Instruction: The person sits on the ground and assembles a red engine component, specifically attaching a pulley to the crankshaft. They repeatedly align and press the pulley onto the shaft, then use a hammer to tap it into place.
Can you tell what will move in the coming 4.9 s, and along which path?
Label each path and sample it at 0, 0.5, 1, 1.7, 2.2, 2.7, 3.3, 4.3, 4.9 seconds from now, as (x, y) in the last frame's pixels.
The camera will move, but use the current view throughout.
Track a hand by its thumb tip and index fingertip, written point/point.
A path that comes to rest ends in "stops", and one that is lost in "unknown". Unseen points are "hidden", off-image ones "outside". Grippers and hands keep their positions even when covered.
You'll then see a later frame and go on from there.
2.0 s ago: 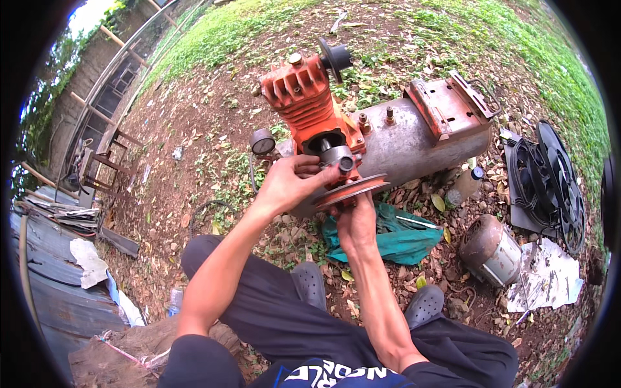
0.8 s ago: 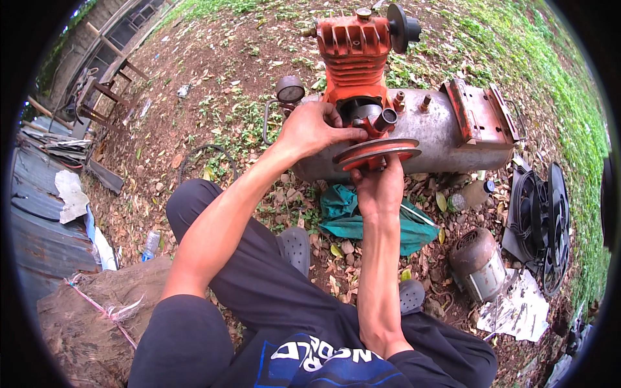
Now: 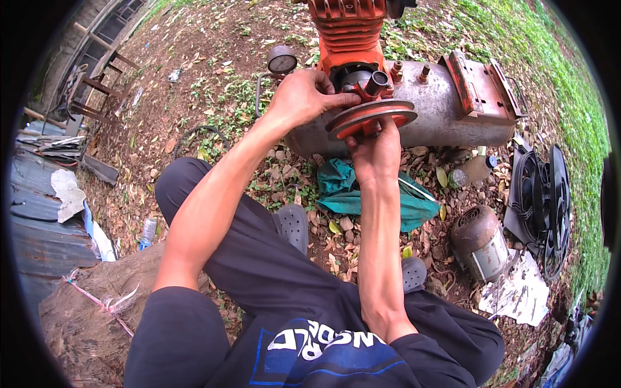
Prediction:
red pulley wheel with crankshaft housing: (372, 117) (372, 114) (370, 108) (355, 104) (354, 105) (358, 105) (357, 104) (353, 110) (361, 114)
left hand: (354, 102)/(323, 101) (355, 96)/(326, 96) (347, 86)/(324, 97) (335, 78)/(310, 70) (334, 79)/(316, 87) (334, 68)/(330, 89) (334, 67)/(330, 88) (326, 72)/(342, 82) (328, 63)/(339, 91)
right hand: (384, 107)/(372, 100) (385, 104)/(372, 98) (379, 97)/(369, 93) (369, 89)/(355, 87) (346, 99)/(363, 98) (346, 104)/(367, 94) (345, 102)/(365, 97) (342, 110)/(363, 101) (350, 101)/(375, 95)

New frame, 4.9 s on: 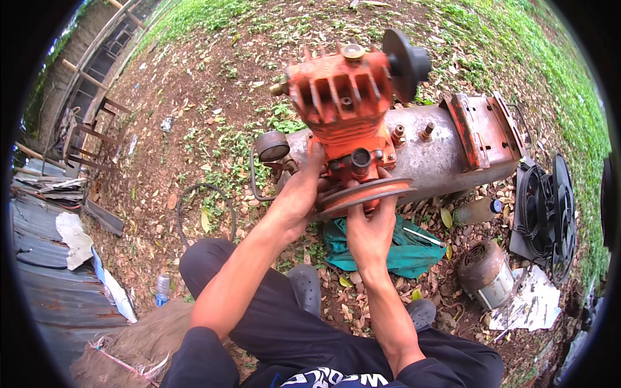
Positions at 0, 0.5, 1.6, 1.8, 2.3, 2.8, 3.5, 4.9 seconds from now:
left hand: (323, 148)/(338, 167) (324, 158)/(331, 92) (340, 155)/(350, 87) (335, 172)/(332, 86) (326, 154)/(309, 101) (338, 178)/(339, 166) (314, 180)/(306, 178) (343, 171)/(352, 106)
right hand: (350, 186)/(376, 169) (365, 179)/(380, 167) (365, 171)/(370, 165) (368, 179)/(373, 170) (357, 190)/(373, 174) (356, 188)/(373, 173) (355, 187)/(372, 174) (352, 171)/(353, 166)

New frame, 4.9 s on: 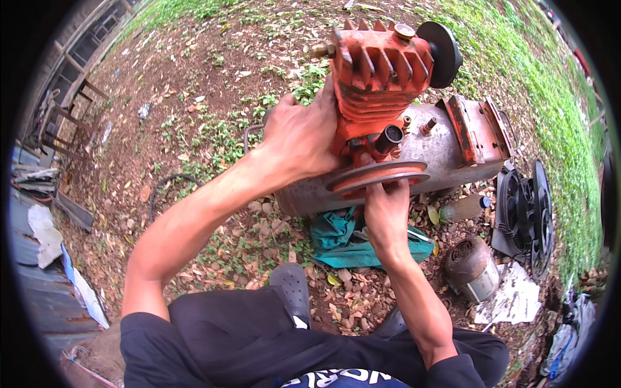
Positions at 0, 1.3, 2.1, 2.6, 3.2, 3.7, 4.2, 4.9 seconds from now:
red pulley wheel with crankshaft housing: (377, 178) (376, 176) (376, 178) (368, 185) (368, 185) (372, 184) (353, 171) (350, 164)
left hand: (353, 156)/(366, 92) (347, 163)/(341, 82) (350, 162)/(346, 104) (360, 161)/(343, 83) (346, 157)/(328, 80) (361, 160)/(341, 99) (336, 152)/(326, 95) (331, 148)/(346, 134)
right hand: (366, 156)/(361, 152) (381, 176)/(398, 134) (380, 192)/(396, 139) (501, 175)/(440, 111) (396, 185)/(334, 161) (445, 190)/(420, 167) (390, 184)/(348, 159) (385, 171)/(375, 155)

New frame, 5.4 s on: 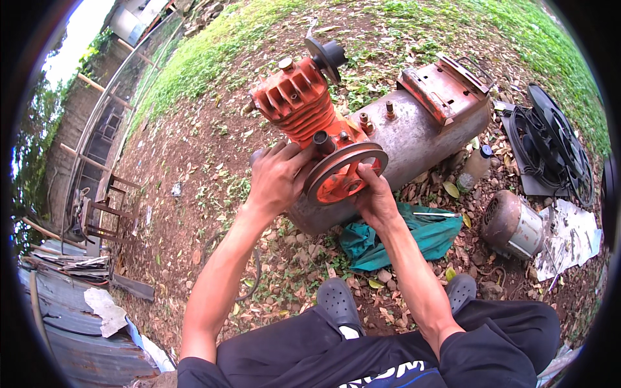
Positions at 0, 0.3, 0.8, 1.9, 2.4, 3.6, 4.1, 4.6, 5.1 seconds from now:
red pulley wheel with crankshaft housing: (345, 175) (347, 169) (346, 167) (375, 165) (334, 175) (325, 166) (328, 163) (340, 164) (349, 165)
bunch of small dark bolts: hidden hidden hidden hidden hidden (546, 220) (520, 167) (411, 194) (451, 83)
left hand: (310, 166)/(316, 149) (311, 164)/(316, 145) (320, 169)/(302, 128) (365, 165)/(362, 143) (347, 160)/(346, 137) (339, 162)/(330, 137) (350, 156)/(336, 137) (356, 155)/(344, 138) (358, 159)/(346, 141)
right hand: (360, 164)/(350, 158) (361, 163)/(351, 157) (363, 161)/(350, 154) (423, 130)/(428, 135) (558, 199)/(560, 200) (542, 223)/(545, 221) (521, 170)/(520, 166) (418, 196)/(416, 188) (446, 85)/(447, 81)

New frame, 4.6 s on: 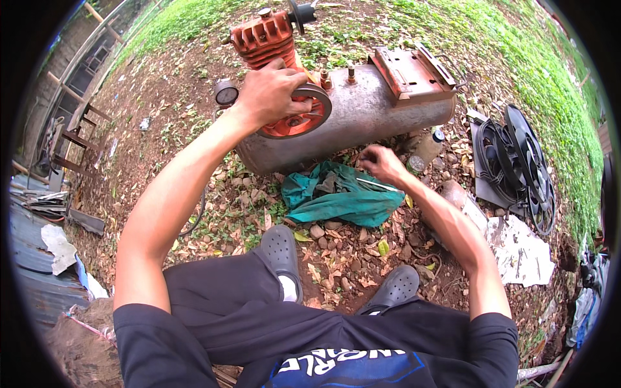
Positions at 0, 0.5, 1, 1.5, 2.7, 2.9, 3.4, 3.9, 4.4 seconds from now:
red pulley wheel with crankshaft housing: (296, 112) (304, 110) (295, 110) (289, 109) (302, 108) (306, 100) (313, 103) (305, 104) (298, 109)
bunch of small dark bolts: (360, 160) (427, 74) (410, 66) (407, 67) (412, 69) stops
left hand: (308, 99)/(302, 84) (309, 102)/(303, 86) (300, 101)/(294, 84) (295, 98)/(289, 80) (317, 101)/(305, 50) (320, 101)/(300, 49) (321, 100)/(308, 60) (316, 108)/(303, 62) (306, 106)/(278, 68)
right hand: (365, 161)/(365, 154) (420, 73)/(424, 71) (408, 66)/(411, 61) (410, 62)/(413, 59) (345, 80)/(347, 78) (330, 94)/(333, 89) (340, 106)/(346, 97) (334, 105)/(341, 97) (327, 101)/(333, 94)

